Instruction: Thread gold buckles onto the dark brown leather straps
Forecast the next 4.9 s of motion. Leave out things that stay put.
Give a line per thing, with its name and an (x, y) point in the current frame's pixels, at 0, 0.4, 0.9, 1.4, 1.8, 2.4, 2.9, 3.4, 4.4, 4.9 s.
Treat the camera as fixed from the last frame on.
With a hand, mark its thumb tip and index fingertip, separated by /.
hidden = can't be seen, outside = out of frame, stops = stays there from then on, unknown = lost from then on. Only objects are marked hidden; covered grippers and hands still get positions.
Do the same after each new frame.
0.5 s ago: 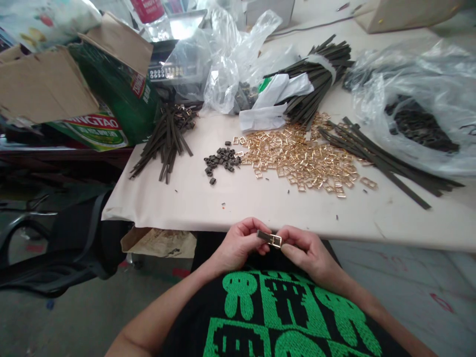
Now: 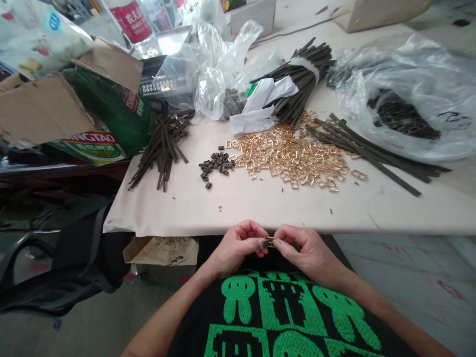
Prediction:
dark brown leather strap: (277, 244) (269, 250) (279, 269) (249, 186) (258, 186) (260, 185) (260, 185) (260, 183) (259, 182) (264, 182)
gold buckle: (270, 242) (274, 248) (285, 261) (251, 214) (265, 218) (264, 217) (263, 214) (263, 211) (266, 211) (269, 209)
left hand: (268, 242)/(265, 238) (274, 248)/(274, 247) (273, 264)/(273, 267) (254, 220)/(250, 226) (269, 219)/(264, 224) (265, 221)/(263, 223) (263, 220)/(262, 225) (264, 218)/(265, 222) (271, 218)/(269, 220) (257, 226)/(263, 229)
right hand: (274, 241)/(280, 253) (276, 244)/(282, 257) (273, 239)/(282, 251) (266, 214)/(249, 208) (270, 221)/(269, 234) (259, 222)/(269, 225) (261, 216)/(262, 216) (257, 215)/(254, 220) (262, 212)/(255, 217) (264, 211)/(259, 218)

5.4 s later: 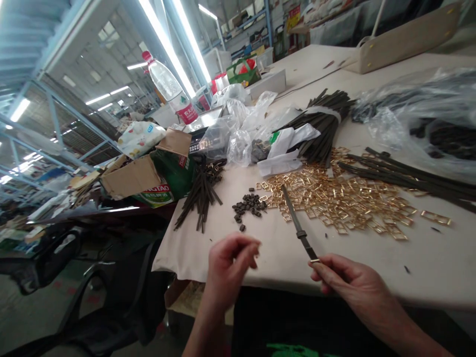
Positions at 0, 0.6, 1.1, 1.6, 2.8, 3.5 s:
dark brown leather strap: (299, 228) (299, 228) (297, 229) (296, 234) (284, 231) (284, 235)
gold buckle: (314, 261) (313, 263) (312, 266) (310, 271) (312, 267) hidden
small dark leather loop: hidden (246, 230) (300, 256) (302, 260) (306, 258) (299, 257)
right hand: (310, 263)/(312, 273) (311, 266)/(311, 278) (313, 269)/(317, 286) (312, 274)/(315, 289) (309, 268)/(302, 269) (306, 267)/(303, 275)

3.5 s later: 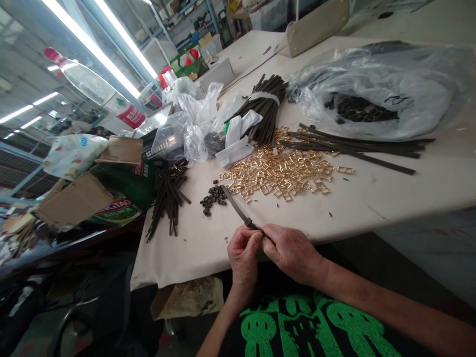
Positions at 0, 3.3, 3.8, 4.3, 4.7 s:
dark brown leather strap: hidden hidden (343, 148) (328, 148) (283, 234)
left hand: (258, 233)/(259, 240) (191, 176)/(191, 175) unknown
right hand: (264, 237)/(263, 244) (294, 209)/(288, 214) (360, 150)/(353, 149) (350, 156)/(347, 160) (321, 244)/(326, 252)

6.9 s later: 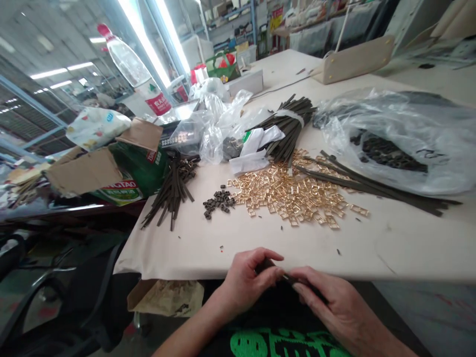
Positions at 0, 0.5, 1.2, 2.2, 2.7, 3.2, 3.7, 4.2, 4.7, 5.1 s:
dark brown leather strap: (294, 281) (312, 255) (301, 258) (292, 283) (279, 273) (282, 260) (289, 257) (290, 258) (299, 242) (298, 245)
gold buckle: hidden hidden hidden hidden hidden hidden hidden (252, 211) (264, 221) (282, 251)
left hand: (282, 270)/(283, 263) (251, 273)/(247, 304) (225, 212)/(230, 212) (271, 272)/(266, 264) (273, 273)/(266, 277) (265, 246)/(257, 248) (249, 216)/(254, 216) (252, 214)/(253, 217) (266, 218)/(258, 224) (283, 243)/(275, 250)
right hand: (296, 283)/(286, 282) (309, 253)/(303, 250) (296, 255)/(290, 261) (282, 271)/(287, 290) (269, 271)/(277, 285) (280, 261)/(285, 278) (285, 256)/(289, 273) (285, 257)/(287, 272) (296, 241)/(288, 251) (283, 245)/(277, 247)

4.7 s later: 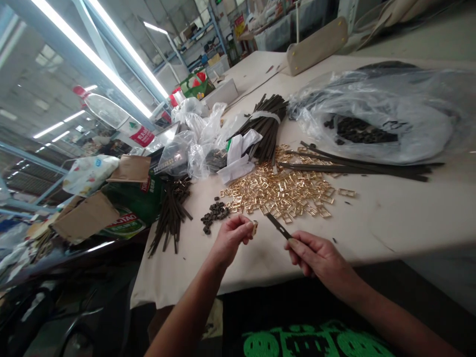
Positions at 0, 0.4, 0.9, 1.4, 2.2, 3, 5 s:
dark brown leather strap: (292, 240) (288, 245) (288, 246) (289, 261) (278, 262) (274, 263) (277, 293)
gold buckle: (254, 227) (274, 254) (278, 259) (256, 250) (275, 263) (271, 264) (285, 286)
left hand: (254, 224)/(250, 231) (272, 246)/(268, 254) (275, 255)/(272, 263) (252, 245)/(252, 253) (273, 262)/(270, 267) (267, 256)/(253, 235) (288, 290)/(283, 282)
right hand: (287, 240)/(284, 251) (274, 248)/(271, 250) (274, 247)/(275, 257) (284, 261)/(282, 272) (277, 265)/(282, 282) (272, 264)/(283, 282) (296, 300)/(301, 297)

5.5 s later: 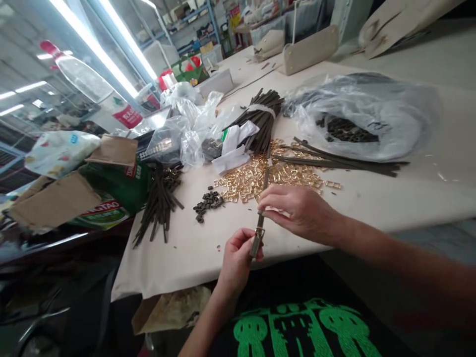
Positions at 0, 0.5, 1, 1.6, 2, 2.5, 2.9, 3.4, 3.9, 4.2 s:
dark brown leather strap: (262, 213) (264, 210) (264, 207) (262, 205) (261, 206) (254, 204) (252, 204) (258, 203) stops
gold buckle: (260, 232) (261, 233) (270, 234) (269, 234) (264, 230) (263, 228) (264, 225) (270, 224) stops
left hand: (258, 236)/(258, 243) (262, 238)/(261, 245) (272, 239)/(269, 244) (265, 239)/(266, 239) (265, 235)/(265, 240) (266, 233)/(265, 240) (269, 231)/(267, 237) (257, 234)/(259, 238) (194, 250)/(192, 251) (200, 222)/(200, 218)
right hand: (264, 211)/(263, 216) (277, 239)/(269, 230) (275, 242)/(269, 247) (264, 238)/(275, 244) (263, 237)/(259, 237) (262, 231)/(254, 232) (262, 227)/(253, 229) (267, 230)/(263, 226) (271, 229)/(270, 227) (268, 228)/(267, 228)

